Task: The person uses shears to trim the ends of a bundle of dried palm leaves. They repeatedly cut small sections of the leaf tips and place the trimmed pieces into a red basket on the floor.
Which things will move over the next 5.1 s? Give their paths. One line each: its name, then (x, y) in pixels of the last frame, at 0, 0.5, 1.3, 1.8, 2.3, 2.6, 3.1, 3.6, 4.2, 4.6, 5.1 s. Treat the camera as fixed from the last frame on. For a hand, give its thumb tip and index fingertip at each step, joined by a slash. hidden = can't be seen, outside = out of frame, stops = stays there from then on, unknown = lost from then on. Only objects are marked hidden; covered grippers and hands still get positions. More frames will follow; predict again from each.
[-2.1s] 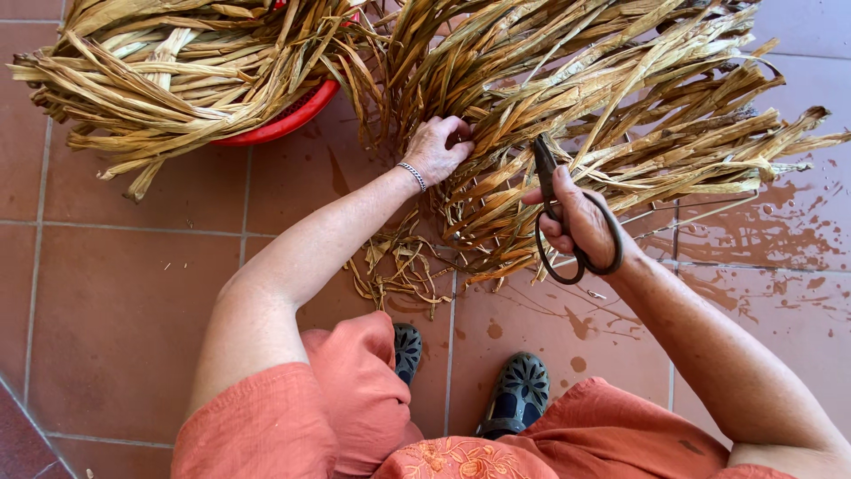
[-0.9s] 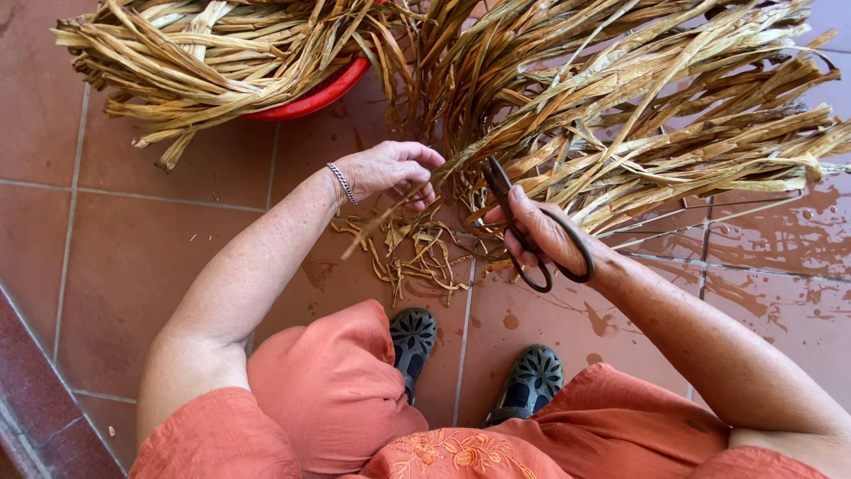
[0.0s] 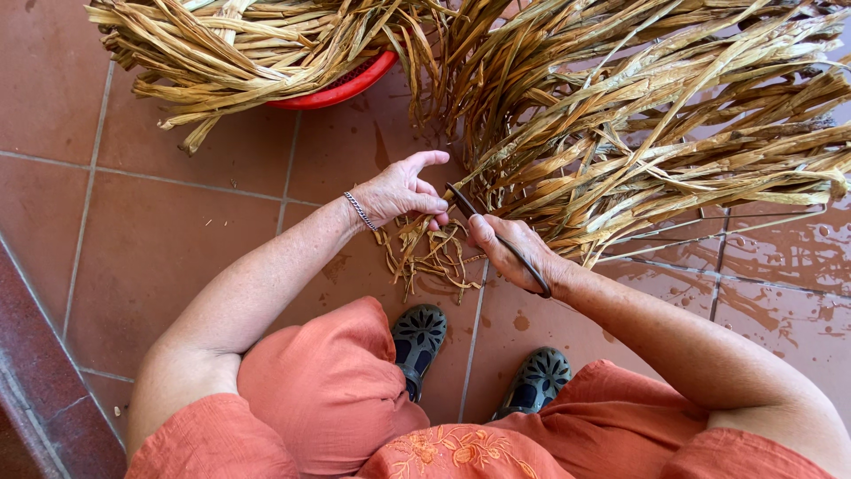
dark metal shears: (489, 234) (488, 253) (493, 272) (504, 293) (495, 295) (504, 300) (508, 296) (541, 252) (558, 222) (558, 219) (550, 220)
bundle of dried palm leaves: (652, 149) (652, 149) (687, 154) (709, 157) (694, 150) stops
left hand: (442, 204)/(447, 158) (420, 216)/(425, 204) (549, 127)/(558, 99) (527, 252)/(575, 213) (498, 162)/(505, 153) (523, 153)/(524, 151) (497, 143)/(505, 132) (523, 126)/(518, 123) (507, 137)/(501, 144) (509, 158)/(504, 167) (507, 169)/(500, 180)
right hand: (476, 220)/(476, 243) (478, 239)/(472, 265) (471, 265)/(475, 281) (468, 281)/(469, 284) (474, 297)/(491, 307) (479, 298)/(494, 307) (482, 295)/(493, 306) (545, 226)/(507, 253) (574, 178)/(524, 220) (575, 175)/(527, 218) (566, 180)/(520, 221)

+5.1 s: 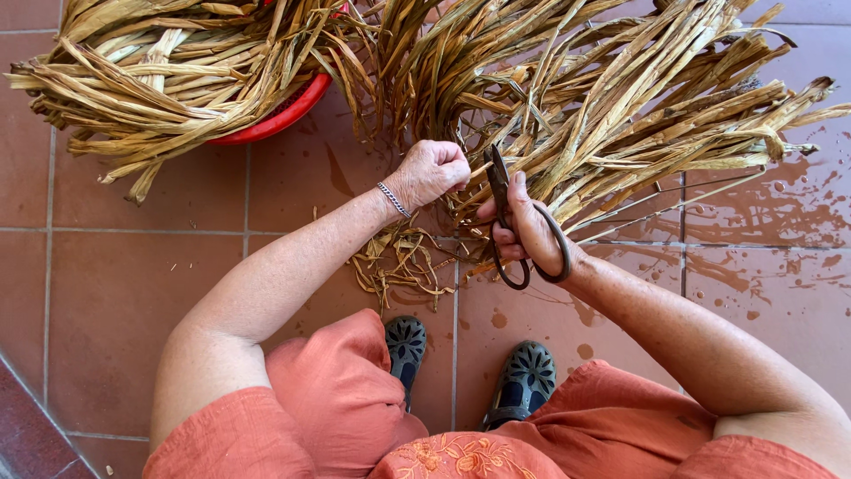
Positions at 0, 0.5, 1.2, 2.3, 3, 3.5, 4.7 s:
dark metal shears: (512, 214) (521, 214) (517, 197) (532, 207) (521, 214) (488, 218) (471, 209)
left hand: (465, 169)/(461, 181) (438, 178)/(432, 182) (470, 147)/(463, 160) (450, 150)/(455, 146) (465, 134)/(465, 134) (424, 144)/(426, 148) (432, 166)/(427, 168)
right hand: (519, 173)/(484, 219) (536, 171)/(494, 213) (524, 152)/(487, 200) (542, 161)/(505, 205) (525, 177)/(492, 218) (487, 178)/(460, 223) (458, 185)/(456, 219)

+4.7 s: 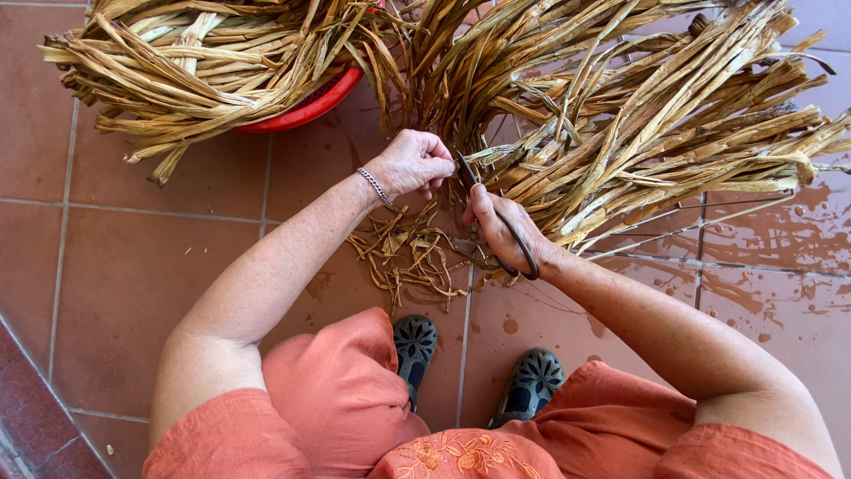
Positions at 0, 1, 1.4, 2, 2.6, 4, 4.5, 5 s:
dark metal shears: (489, 213) (487, 210) (501, 241) (581, 240) (539, 275) (460, 273) (453, 274) (461, 287)
left hand: (452, 168)/(447, 169) (454, 186)/(451, 187) (424, 208)/(426, 194) (460, 212)/(503, 182) (418, 210)/(440, 212) (420, 217)/(431, 192) (417, 229)/(421, 220) (422, 203)/(423, 188)
right hand: (479, 188)/(472, 222) (484, 178)/(471, 226) (472, 247)/(484, 229) (579, 256)/(572, 211) (523, 281)/(508, 257) (458, 259)/(440, 266) (446, 259)/(435, 270) (455, 269)/(443, 282)

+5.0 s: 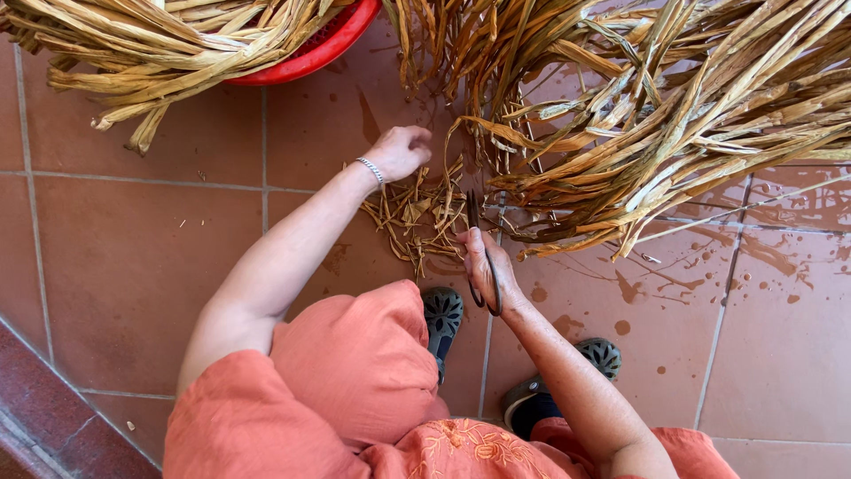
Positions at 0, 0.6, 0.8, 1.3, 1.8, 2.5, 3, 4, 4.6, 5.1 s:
dark metal shears: (479, 249) (467, 233) (454, 227) (449, 215) (416, 220) (422, 252) (433, 267) (511, 305) (545, 113) (579, 188)
long flat dried leaf strip: hidden hidden hidden hidden hidden hidden (569, 124) (533, 102) (490, 157) (534, 156)
thin curved dried leaf strip: (485, 124) (457, 131) (447, 133) (448, 143) (448, 158) (492, 153) hidden hidden hidden hidden
left hand: (432, 156)/(432, 139) (416, 172)/(429, 157) (407, 184)/(421, 151) (397, 196)/(404, 191) (379, 193)/(368, 174) (382, 163)/(379, 161) (562, 137)/(563, 133) (483, 103)/(481, 105) (450, 217)/(456, 202) (518, 108)/(539, 108)
right hand: (474, 230)/(458, 243) (454, 218)/(447, 222) (440, 216)/(440, 232) (432, 203)/(430, 203) (408, 223)/(406, 226) (399, 254)/(424, 254) (416, 269)/(433, 264) (493, 318)/(512, 297) (493, 113)/(517, 91) (539, 209)/(546, 182)

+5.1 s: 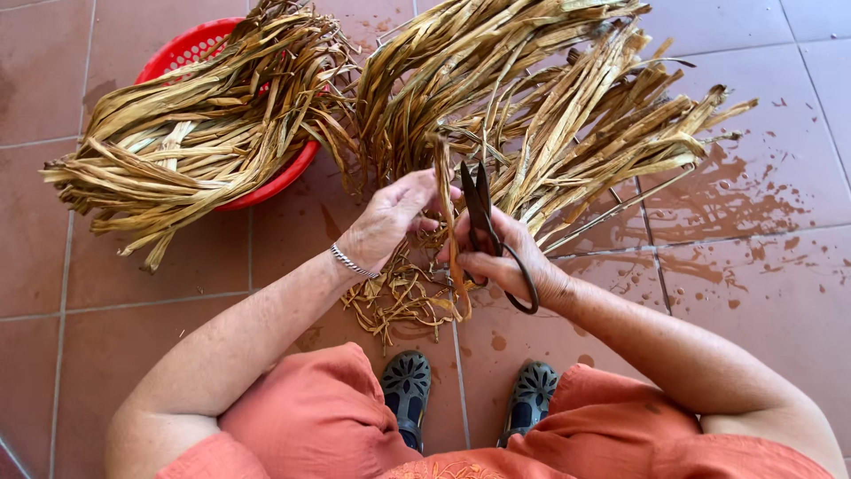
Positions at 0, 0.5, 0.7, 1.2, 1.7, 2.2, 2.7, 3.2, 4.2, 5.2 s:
dark metal shears: (488, 236) (494, 232) (496, 243) (488, 244) (470, 256) (456, 233) (507, 182) (724, 110) (581, 242) (543, 225)
bundle of dried palm leaves: (592, 140) (592, 140) (592, 140) (592, 140) (592, 140) (592, 140) (592, 140) (592, 140) (544, 156) (563, 161)
long flat dried leaf strip: (448, 220) (431, 244) (427, 256) (407, 268) (376, 299) (422, 288) (441, 225) (575, 146) hidden hidden
left hand: (425, 188)/(446, 187) (434, 195)/(437, 187) (442, 205)/(441, 199) (434, 206)/(438, 199) (415, 227)/(415, 223) (408, 246)/(412, 240) (426, 278)/(436, 273) (448, 219)/(451, 214) (540, 156)/(501, 99) (553, 191)/(551, 97)
right hand: (462, 259)/(461, 236) (477, 233)/(467, 212) (474, 234)/(465, 215) (470, 237)/(480, 240) (453, 251)/(465, 256) (417, 262)/(423, 237) (476, 191)/(473, 190) (717, 82)/(710, 82) (562, 242)/(575, 233) (525, 213)/(525, 203)

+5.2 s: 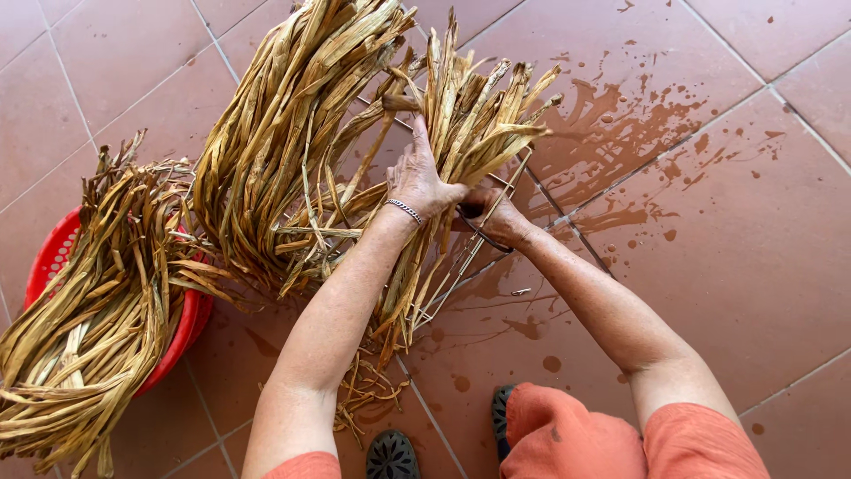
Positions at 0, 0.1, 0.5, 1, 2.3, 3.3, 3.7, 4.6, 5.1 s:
dark metal shears: (476, 224) (476, 223) (487, 204) (507, 222) (625, 247) (378, 273) (373, 276) (367, 249) (376, 264)
bundle of dried palm leaves: (441, 173) (442, 167) (441, 140) (457, 182) (443, 183) stops
left hand: (463, 191)/(409, 111) (452, 178)/(419, 110) (455, 126)/(416, 49) (481, 152)/(455, 90) (270, 253)/(275, 247) (300, 259)/(313, 254) (315, 282)/(327, 281) (352, 290)/(353, 273) (361, 261)/(362, 257)
right hand: (453, 221)/(449, 212) (453, 225)/(445, 202) (474, 217)/(468, 190) (479, 220)/(476, 195) (607, 270)/(587, 242) (350, 269)/(369, 282) (333, 276)/(357, 283) (332, 219)/(352, 256) (342, 246)/(369, 274)

